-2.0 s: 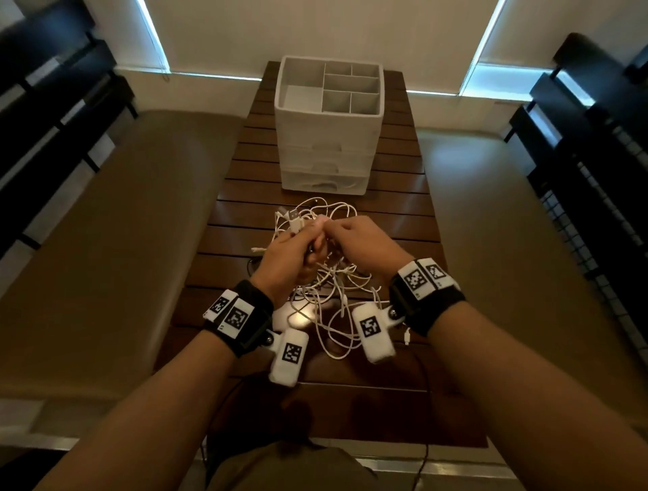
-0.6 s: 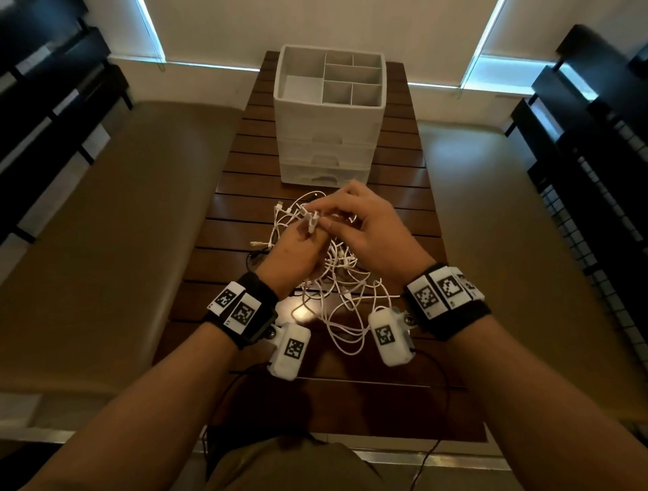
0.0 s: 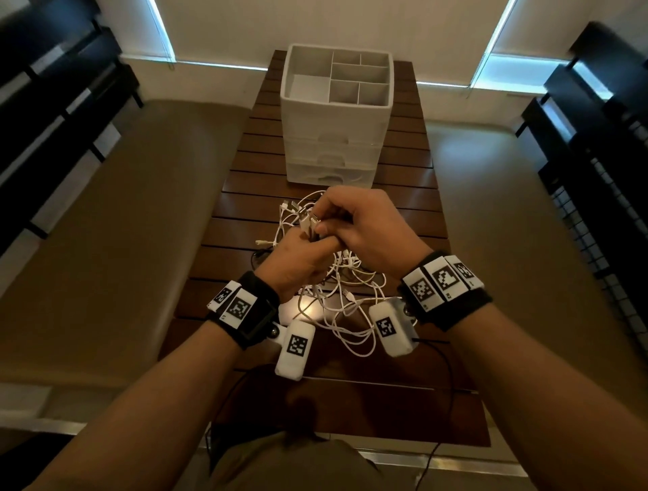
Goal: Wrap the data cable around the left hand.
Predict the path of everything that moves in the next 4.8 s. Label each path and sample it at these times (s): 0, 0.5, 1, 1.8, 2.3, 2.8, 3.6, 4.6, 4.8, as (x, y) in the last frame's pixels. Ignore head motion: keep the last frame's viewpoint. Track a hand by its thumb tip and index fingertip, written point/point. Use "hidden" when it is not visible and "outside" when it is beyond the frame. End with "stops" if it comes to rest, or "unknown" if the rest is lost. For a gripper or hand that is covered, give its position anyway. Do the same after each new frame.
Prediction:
bundle of white data cables: (309, 228) (313, 225) (314, 215) (285, 246) (317, 217) (318, 192) (298, 179) (307, 180) (305, 174)
left hand: (337, 246)/(325, 247) (339, 235)/(325, 250) (331, 222)/(329, 234) (273, 186)/(293, 214) (331, 227)/(334, 233) (301, 212)/(290, 243) (279, 203)/(277, 231) (280, 193)/(281, 219) (283, 192)/(285, 218)
right hand: (322, 228)/(317, 218) (319, 213)/(300, 181) (316, 187)/(308, 180) (326, 227)/(348, 244) (328, 219)/(339, 227) (368, 212)/(363, 227) (349, 206)/(337, 213) (368, 156)/(365, 161) (346, 118)/(353, 112)

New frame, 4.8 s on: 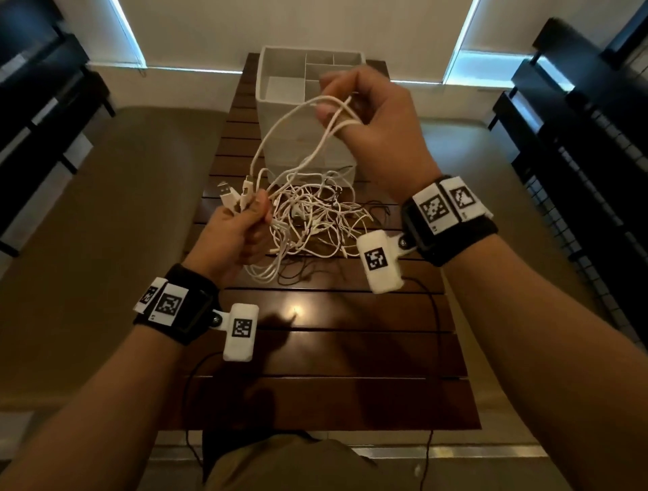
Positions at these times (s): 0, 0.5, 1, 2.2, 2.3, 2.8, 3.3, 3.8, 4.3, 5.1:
bundle of white data cables: (283, 174) (237, 195) (250, 192) (294, 229) (296, 232) (302, 269) (275, 257) (290, 259) (285, 264) (311, 251)
left hand: (263, 194)/(267, 219) (211, 184)/(221, 208) (229, 191)/(235, 217) (313, 236)/(301, 260) (313, 235)/(304, 263) (216, 176)/(223, 215) (220, 167)/(228, 222) (193, 185)/(203, 228) (150, 212)/(159, 245) (290, 244)/(281, 271)
right hand: (321, 117)/(327, 111) (334, 215)/(342, 185) (372, 134)/(363, 132) (310, 268)/(302, 203) (304, 268)/(298, 226) (368, 276)/(376, 275) (278, 267)/(282, 271) (308, 265)/(320, 276) (359, 249)/(375, 263) (394, 253)/(408, 260)

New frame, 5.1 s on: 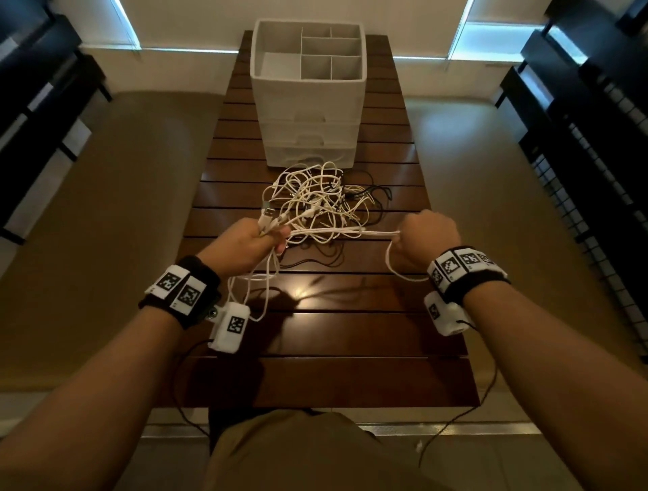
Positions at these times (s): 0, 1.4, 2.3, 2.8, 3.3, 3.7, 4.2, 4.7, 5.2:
bundle of white data cables: (309, 232) (300, 288) (300, 277) (303, 272) (300, 209) (299, 207) (286, 189) (286, 218) (307, 224)
left hand: (287, 225)/(279, 253) (215, 194)/(208, 232) (270, 188)/(300, 208) (267, 173)/(303, 189) (269, 114)/(290, 128) (293, 153)/(305, 175) (309, 196)/(315, 218) (269, 141)/(299, 161) (307, 192)/(312, 218)
right hand: (394, 234)/(409, 241) (372, 270)/(369, 251) (315, 101)/(313, 122) (308, 105)/(305, 122) (330, 197)/(321, 191) (296, 134)/(299, 194) (280, 165)/(286, 192) (289, 188)/(291, 194) (295, 150)/(290, 178)

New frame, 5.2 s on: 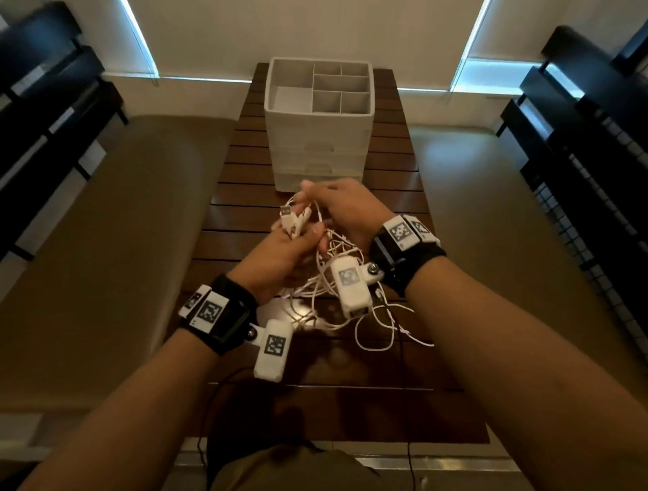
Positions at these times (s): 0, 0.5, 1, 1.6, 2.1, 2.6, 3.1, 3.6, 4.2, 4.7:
bundle of white data cables: (316, 253) (289, 272) (301, 262) (301, 287) (299, 286) (281, 241) (283, 236) (306, 290) (315, 208) (322, 160)
left hand: (317, 222)/(322, 248) (276, 196)/(304, 205) (290, 190)/(296, 213) (317, 227)/(302, 247) (304, 237)/(306, 242) (236, 151)/(244, 196) (151, 162)/(162, 202) (288, 183)/(305, 211) (331, 219)/(320, 229) (274, 188)/(274, 209)
right hand: (307, 182)/(300, 208) (310, 195)/(301, 196) (314, 300)/(314, 302) (309, 201)/(294, 185) (280, 210)/(265, 198) (265, 249)/(278, 269) (348, 242)/(366, 252) (347, 225)/(354, 236) (315, 233)/(327, 207) (387, 155)/(391, 178)

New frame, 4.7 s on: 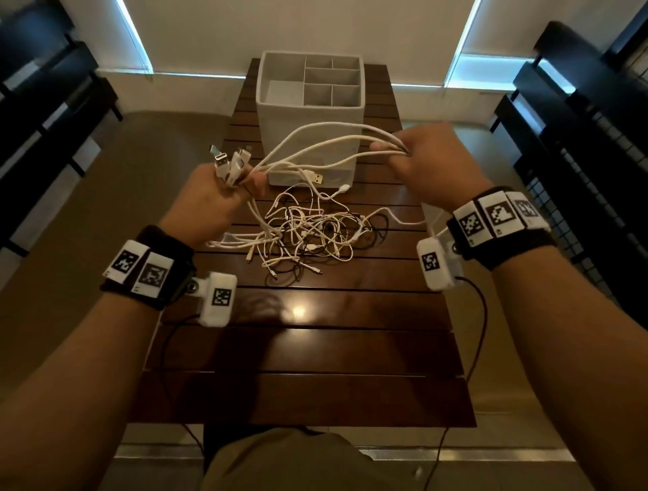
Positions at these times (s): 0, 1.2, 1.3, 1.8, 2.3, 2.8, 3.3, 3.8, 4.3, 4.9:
bundle of white data cables: (309, 149) (297, 293) (301, 294) (289, 275) (292, 303) (295, 302) (316, 310) (320, 308) (313, 291) (313, 298)
left hand: (263, 176)/(263, 198) (246, 183)/(251, 226) (246, 179)/(254, 223) (231, 181)/(227, 222) (233, 198)/(222, 232) (248, 213)/(235, 245) (266, 209)/(293, 236) (272, 203)/(302, 220) (258, 179)/(279, 190) (316, 233)/(309, 264)
right hand: (373, 143)/(378, 167) (337, 294)/(337, 241) (302, 287)/(298, 230) (296, 286)/(322, 304) (291, 255)/(305, 261) (316, 162)/(315, 174) (327, 87)/(329, 104) (343, 97)/(344, 109) (331, 230)/(327, 235) (310, 146)/(296, 164)

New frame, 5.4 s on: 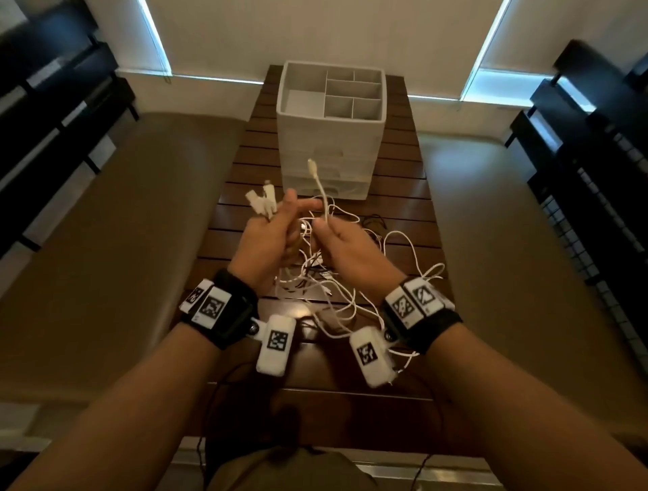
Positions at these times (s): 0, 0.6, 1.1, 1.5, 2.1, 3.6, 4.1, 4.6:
bundle of white data cables: (319, 289) (299, 291) (308, 292) (292, 297) (283, 264) (299, 209) (304, 206) (311, 221)
left hand: (292, 193)/(321, 207) (305, 194)/(300, 236) (310, 250)/(319, 242) (290, 201)/(300, 220) (172, 167)/(169, 213) (259, 209)/(265, 229) (253, 210)/(258, 228) (280, 229)/(284, 248)
right hand: (317, 218)/(314, 246) (291, 262)/(296, 267) (273, 203)/(265, 191) (265, 216)/(287, 167) (334, 277)/(342, 290) (353, 235)/(373, 256) (385, 231)/(401, 242) (415, 242)/(429, 251)

